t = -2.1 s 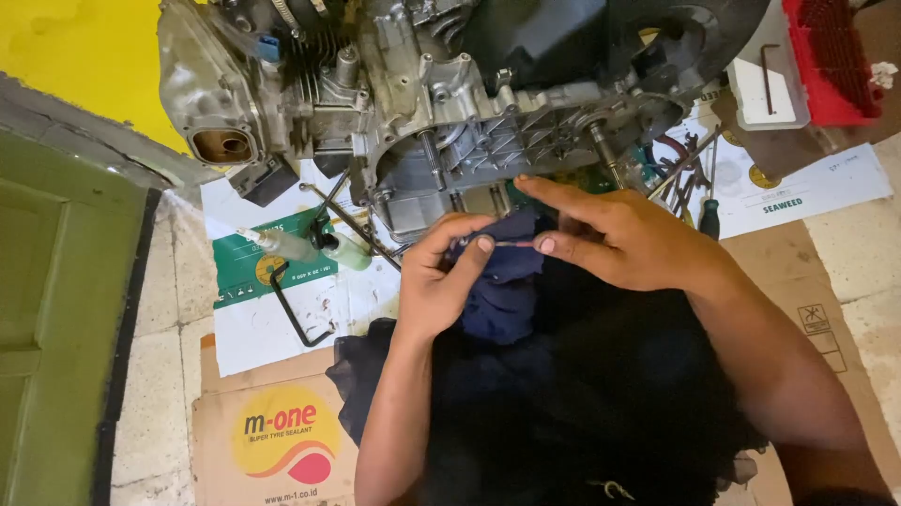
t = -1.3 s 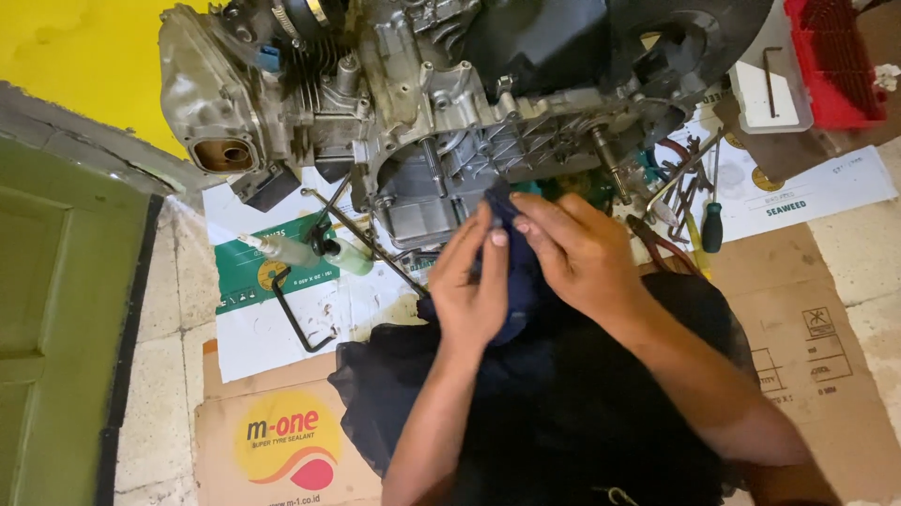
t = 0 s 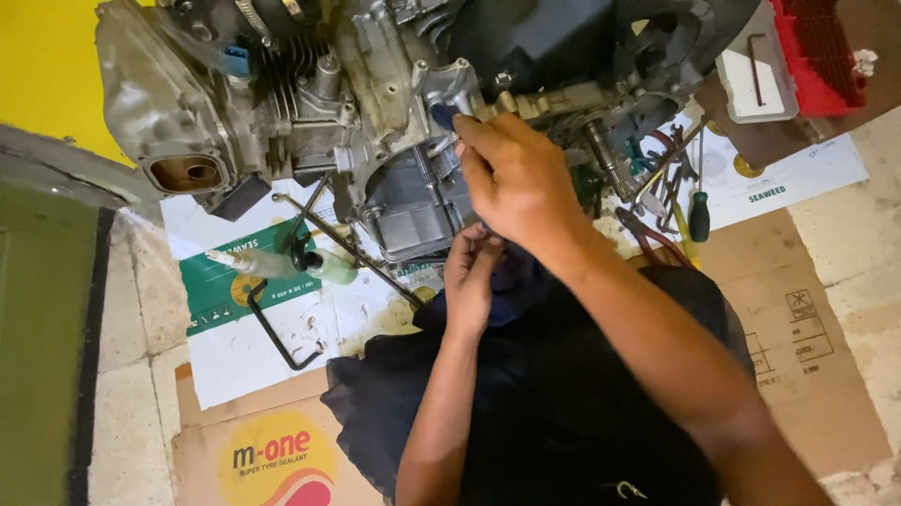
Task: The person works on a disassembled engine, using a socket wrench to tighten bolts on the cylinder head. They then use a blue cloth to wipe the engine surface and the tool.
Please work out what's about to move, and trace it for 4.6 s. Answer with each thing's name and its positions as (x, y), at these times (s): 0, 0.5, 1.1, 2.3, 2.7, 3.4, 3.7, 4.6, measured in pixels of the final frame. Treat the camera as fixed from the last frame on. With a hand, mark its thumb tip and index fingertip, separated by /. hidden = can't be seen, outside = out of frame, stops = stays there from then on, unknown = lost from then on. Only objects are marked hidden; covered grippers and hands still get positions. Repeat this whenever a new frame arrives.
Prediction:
dark blue cloth: (515, 270) (502, 281) (508, 275) (510, 258) (509, 255) (511, 260) (500, 259) (523, 239)
left hand: (493, 239)/(495, 229) (467, 269)/(473, 256) (489, 278)/(495, 264) (446, 210)/(442, 189) (428, 210)/(425, 196) (446, 190)/(434, 179) (411, 175)/(410, 171) (454, 184)/(439, 159)
right hand: (466, 148)/(453, 128) (461, 146)/(451, 125) (460, 163)/(450, 126) (503, 216)/(482, 184) (498, 213)/(471, 191) (498, 205)/(467, 163) (493, 196)/(458, 168) (457, 105)/(479, 110)

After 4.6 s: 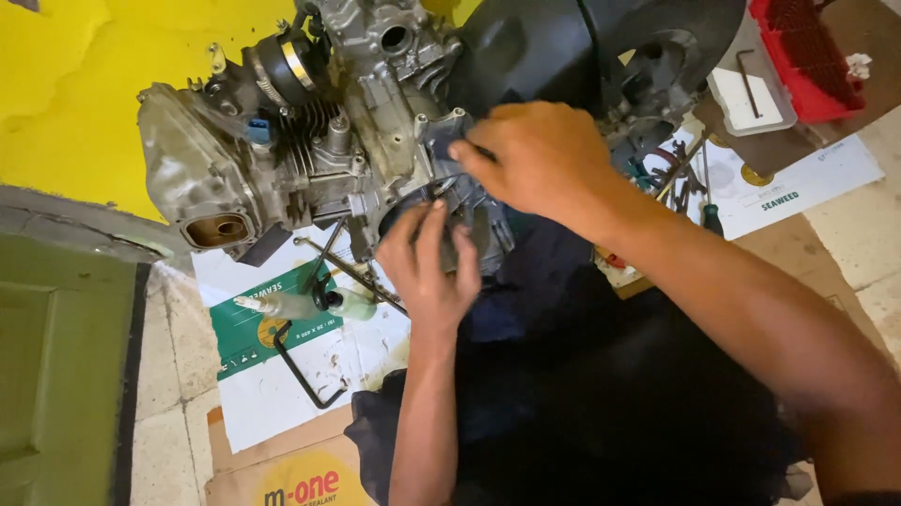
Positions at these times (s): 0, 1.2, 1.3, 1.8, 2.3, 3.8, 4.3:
dark blue cloth: (532, 267) (531, 291) (530, 297) (551, 297) (565, 272) (589, 263) (569, 272)
left hand: (462, 221)/(445, 200) (448, 183)/(415, 147) (445, 179)/(415, 146) (447, 199)/(419, 150) (443, 196)/(411, 140) (457, 142)/(441, 102) (464, 146)/(449, 108)
right hand: (458, 150)/(479, 151) (466, 164)/(473, 170) (468, 185)/(482, 185) (534, 219)/(547, 217) (540, 169)/(557, 183) (640, 124)/(621, 104) (629, 152)/(617, 140)

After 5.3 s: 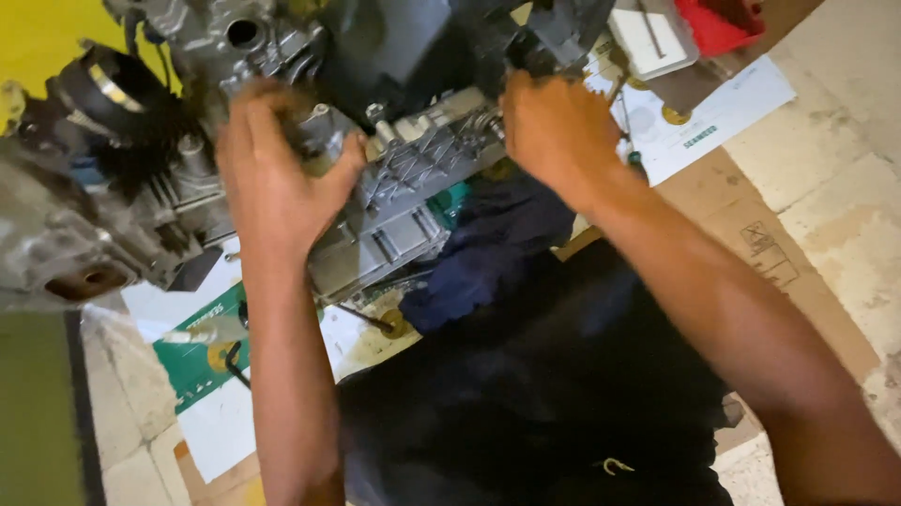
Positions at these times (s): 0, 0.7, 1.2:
dark blue cloth: (490, 242) (508, 233) (501, 228)
left hand: (351, 137)/(295, 113) (468, 58)/(480, 62) (462, 57)/(476, 59)

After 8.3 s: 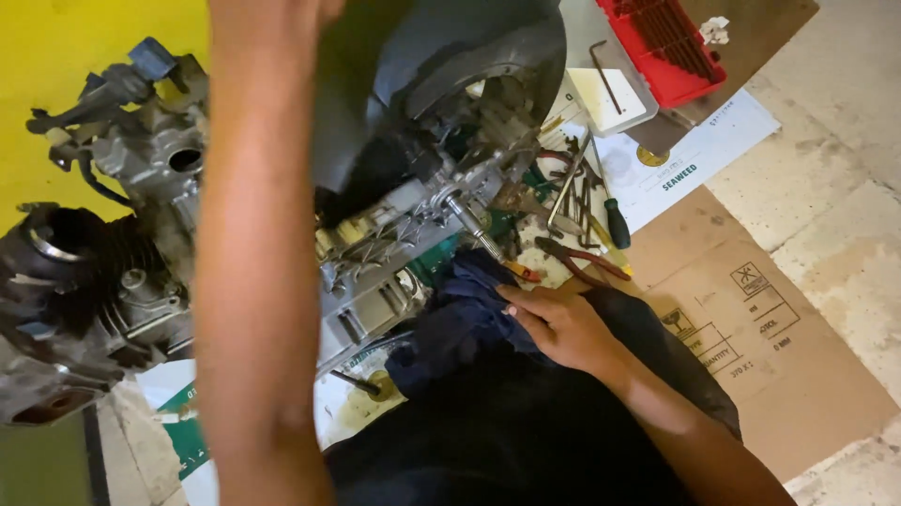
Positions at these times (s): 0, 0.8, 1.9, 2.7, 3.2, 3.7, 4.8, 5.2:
dark blue cloth: (458, 316) (488, 287) (490, 283) (516, 287) (498, 286) (497, 295) (506, 268) (504, 276)
thin red-shafted screwdriver: hidden hidden hidden (564, 245) (544, 261) (509, 266) hidden hidden
right hand: (515, 306)/(495, 285) (521, 160)/(510, 152) (522, 183)/(511, 141) (552, 253)/(544, 218) (554, 265)/(535, 245) (523, 265)/(500, 222) (502, 182)/(494, 167) (509, 187)/(500, 178)

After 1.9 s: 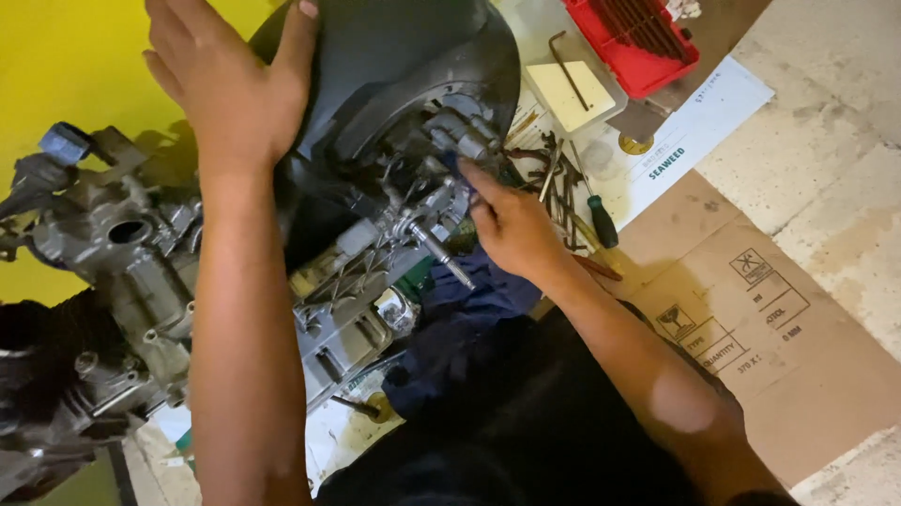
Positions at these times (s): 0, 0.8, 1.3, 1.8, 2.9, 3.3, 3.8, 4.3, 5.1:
dark blue cloth: (458, 312) (469, 328) (453, 326) (450, 338) (470, 296) (471, 303) (470, 308) (486, 295) (514, 281)
thin red-shafted screwdriver: hidden (517, 276) (493, 300) (459, 306) hidden hidden hidden hidden hidden
left hand: (305, 9)/outside (470, 274)/(451, 224) (401, 253)/(402, 292) (429, 270)/(433, 295) (451, 217)/(440, 205) (455, 208)/(449, 198) (443, 221)/(437, 210) (471, 197)/(467, 189) (509, 203)/(502, 192)
right hand: (480, 203)/(464, 159) (505, 287)/(494, 249) (502, 305)/(483, 283) (471, 306)/(448, 258) (455, 207)/(445, 193) (469, 207)/(458, 198) (452, 211)/(442, 198) (478, 198)/(467, 189) (505, 196)/(500, 171)

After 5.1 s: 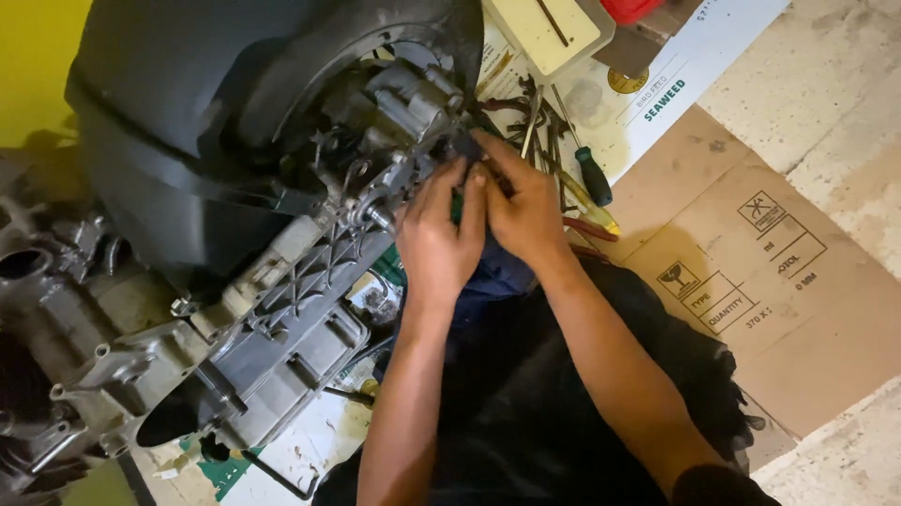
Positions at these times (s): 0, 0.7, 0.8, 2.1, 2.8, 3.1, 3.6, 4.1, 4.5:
dark blue cloth: (493, 267) (479, 271) (477, 274) (505, 179) (519, 181) (512, 194) (512, 197) (513, 166) (520, 175)
left hand: (477, 177)/(468, 163) (464, 161)/(455, 146) (452, 167)/(446, 149) (490, 177)/(489, 189) (494, 179)/(463, 125) (504, 207)/(482, 145) (506, 181)/(500, 167) (509, 179)/(503, 175) (512, 182)/(504, 182)
right hand: (475, 166)/(464, 137) (458, 164)/(449, 129) (447, 167)/(438, 136) (489, 118)/(456, 106) (465, 119)/(452, 96) (479, 119)/(460, 111) (514, 145)/(497, 145) (492, 107)/(471, 107) (478, 133)/(458, 113)

